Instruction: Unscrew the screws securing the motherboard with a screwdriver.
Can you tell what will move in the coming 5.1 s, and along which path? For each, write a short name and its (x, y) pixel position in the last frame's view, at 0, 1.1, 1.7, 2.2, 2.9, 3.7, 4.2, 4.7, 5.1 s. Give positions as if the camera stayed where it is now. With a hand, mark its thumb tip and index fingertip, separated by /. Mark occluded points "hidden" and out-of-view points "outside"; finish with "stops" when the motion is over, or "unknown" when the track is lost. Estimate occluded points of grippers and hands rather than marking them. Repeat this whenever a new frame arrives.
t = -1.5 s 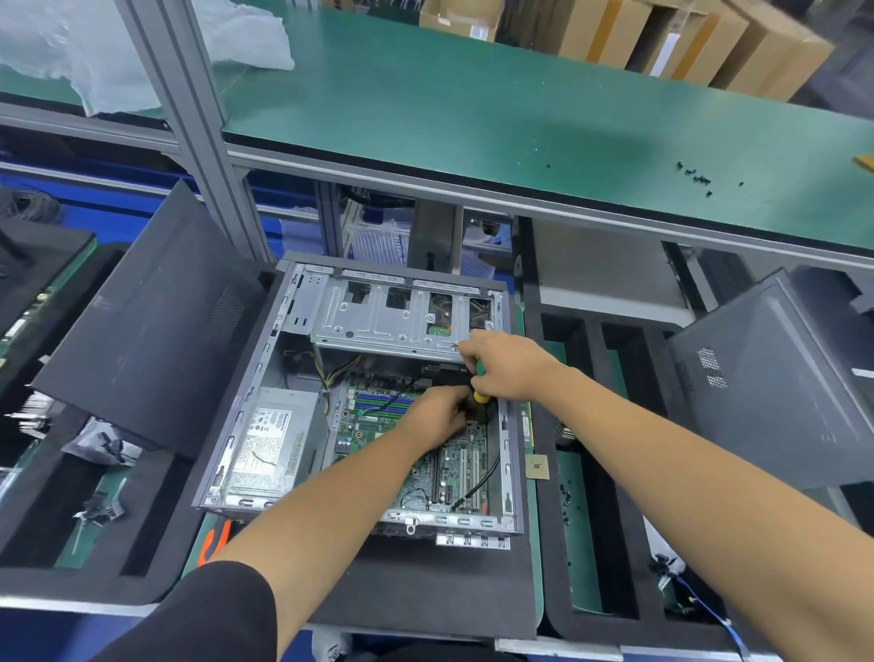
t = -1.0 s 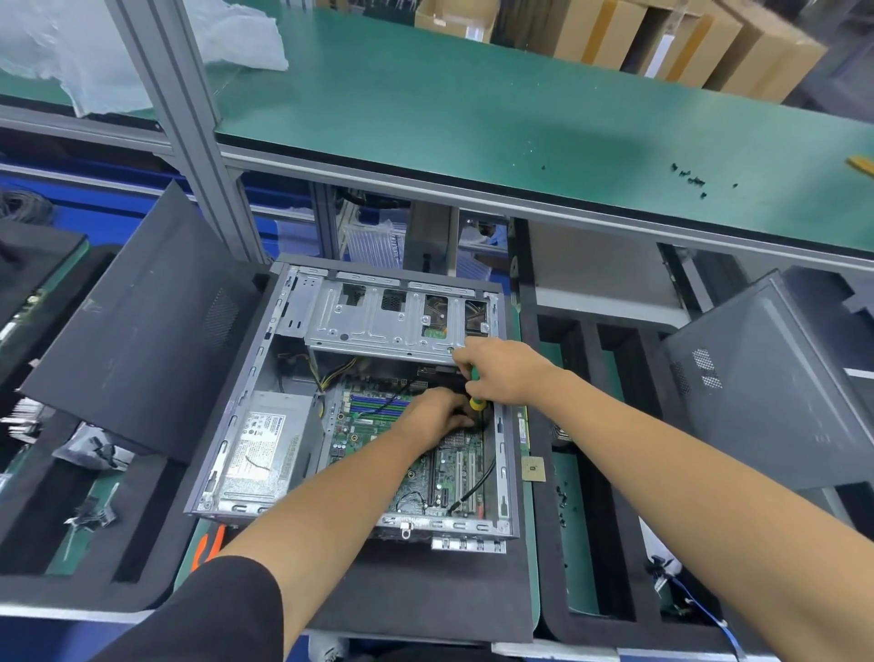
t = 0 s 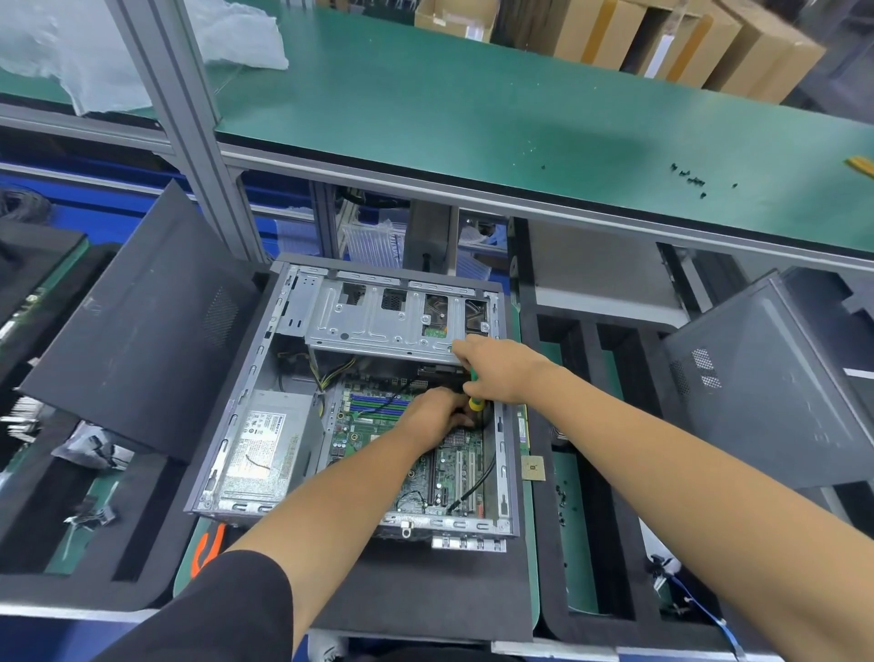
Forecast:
right hand: (469, 384)/(473, 369) (466, 387)/(465, 372) (473, 395)/(466, 381) (458, 388)/(450, 363) (488, 389)/(475, 394) (489, 395)/(477, 398) (461, 382)/(462, 368) (465, 394)/(458, 365) (483, 391)/(472, 391)

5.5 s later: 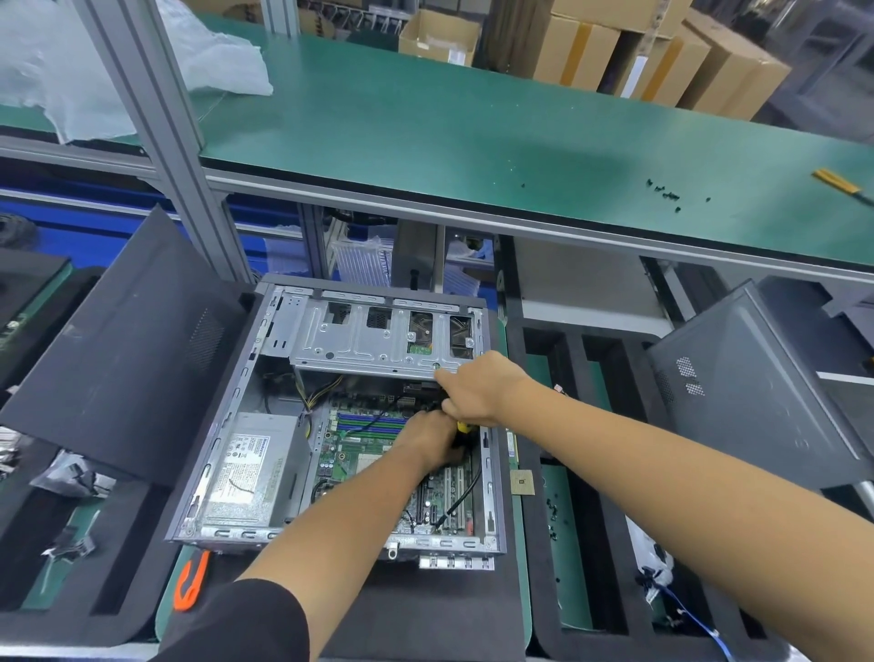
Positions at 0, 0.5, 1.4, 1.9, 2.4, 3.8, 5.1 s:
right hand: (443, 392)/(447, 373) (470, 411)/(467, 424) (465, 419)/(451, 404) (470, 410)/(458, 406) (442, 398)/(448, 377) (455, 413)/(446, 392) (475, 402)/(462, 419)

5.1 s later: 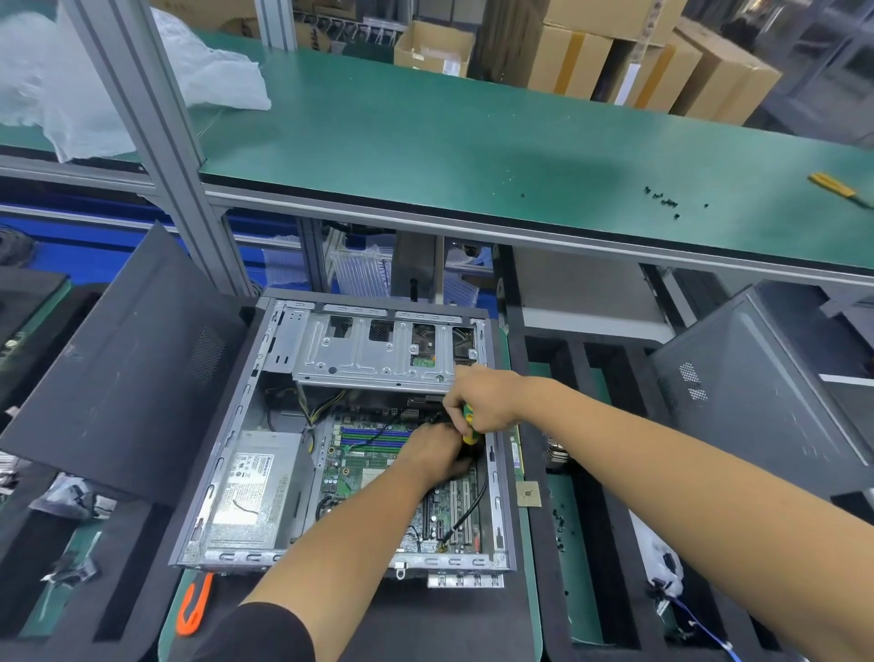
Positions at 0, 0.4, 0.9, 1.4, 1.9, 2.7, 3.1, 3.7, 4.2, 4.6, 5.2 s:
right hand: (480, 415)/(468, 432) (444, 406)/(440, 384) (446, 409)/(447, 391) (459, 421)/(445, 399) (472, 424)/(456, 413) (473, 425)/(459, 418) (460, 422)/(457, 412) (442, 410)/(443, 392) (450, 407)/(448, 399) (470, 418)/(452, 408) (475, 420)/(460, 407)

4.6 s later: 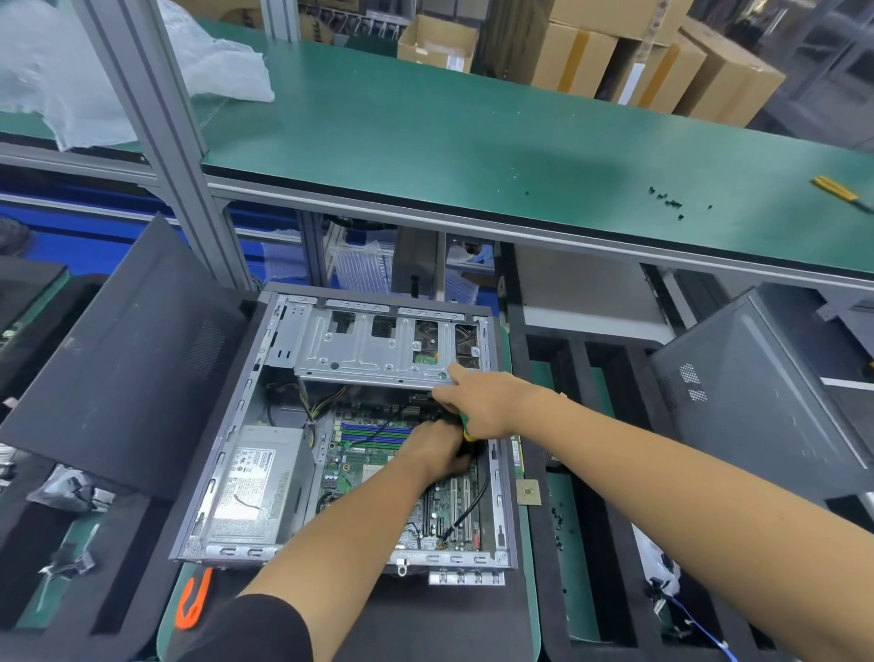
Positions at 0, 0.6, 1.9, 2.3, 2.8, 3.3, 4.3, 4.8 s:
green and yellow screwdriver: (467, 433) (468, 429) (391, 395) (431, 386) (527, 373) (630, 440) (607, 428) (506, 477)
left hand: (463, 457)/(452, 438) (460, 453)/(450, 446) (359, 429)/(377, 424) (370, 420)/(390, 428) (491, 423)/(479, 421) (598, 524)/(588, 510) (572, 485)/(567, 462) (509, 411)/(501, 393)
right hand: (472, 416)/(454, 406) (477, 418)/(463, 404) (395, 365)/(406, 364) (444, 333)/(443, 350) (548, 331)/(541, 339) (634, 394)/(638, 402) (615, 388)/(620, 400) (501, 421)/(511, 426)

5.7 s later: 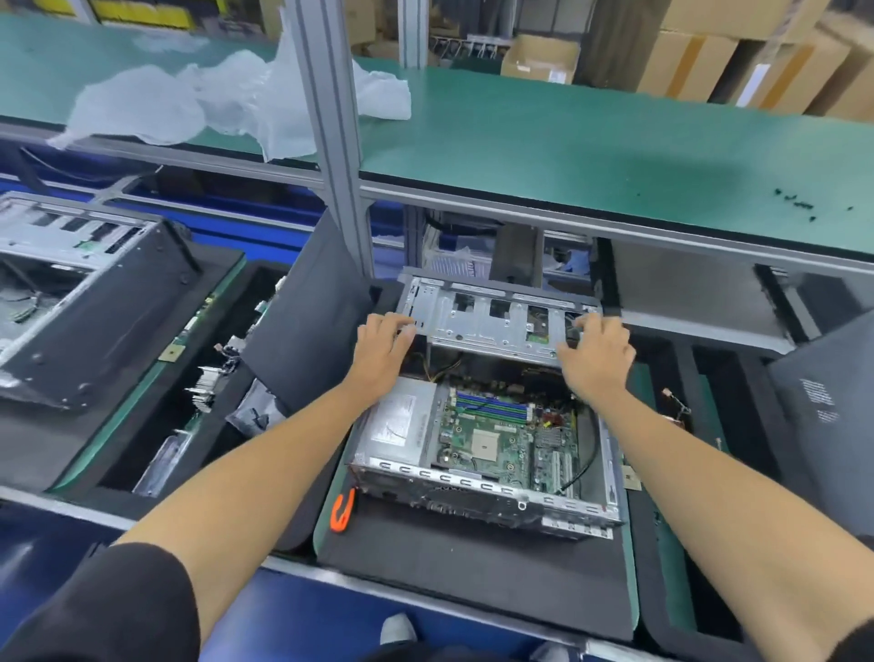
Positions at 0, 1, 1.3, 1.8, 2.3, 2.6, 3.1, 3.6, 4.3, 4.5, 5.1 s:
orange and black screwdriver: (343, 508) (348, 396) (337, 351) (461, 338) (495, 222) (499, 182) (483, 178) (472, 202) (486, 240) (484, 245) (477, 259)
left hand: (406, 328)/(410, 325) (353, 391)/(348, 393) (357, 313)/(361, 315) (463, 308)/(480, 305) (474, 278)/(491, 283) (480, 266)/(487, 259) (474, 266)/(480, 264) (464, 290)/(469, 288) (475, 353)/(470, 363) (474, 384)/(458, 364) (469, 388)/(445, 377)
right hand: (564, 345)/(578, 330) (492, 361)/(491, 341) (481, 355)/(482, 331) (453, 340)/(449, 309) (489, 233)/(495, 229) (486, 193)/(499, 189) (474, 184)/(486, 181) (465, 213)/(470, 209) (471, 256)/(475, 251) (466, 259)/(471, 252) (461, 273)/(468, 267)

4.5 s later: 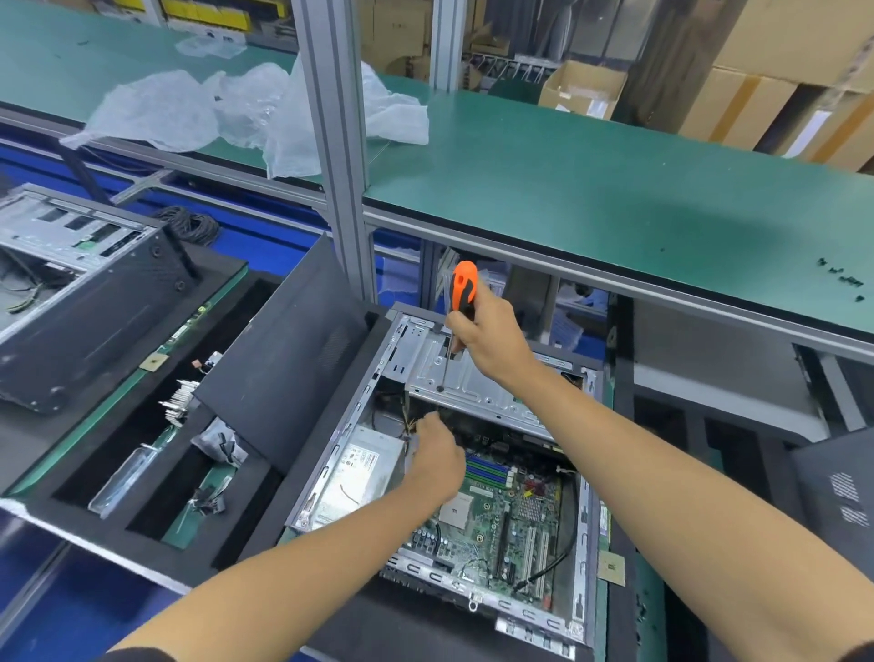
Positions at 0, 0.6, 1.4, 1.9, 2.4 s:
left hand: (450, 442)/(437, 416) (447, 442)/(426, 424) (443, 441)/(428, 428) (421, 416)/(417, 419) (425, 416)/(422, 415)
right hand: (448, 313)/(452, 310) (440, 329)/(446, 325) stops

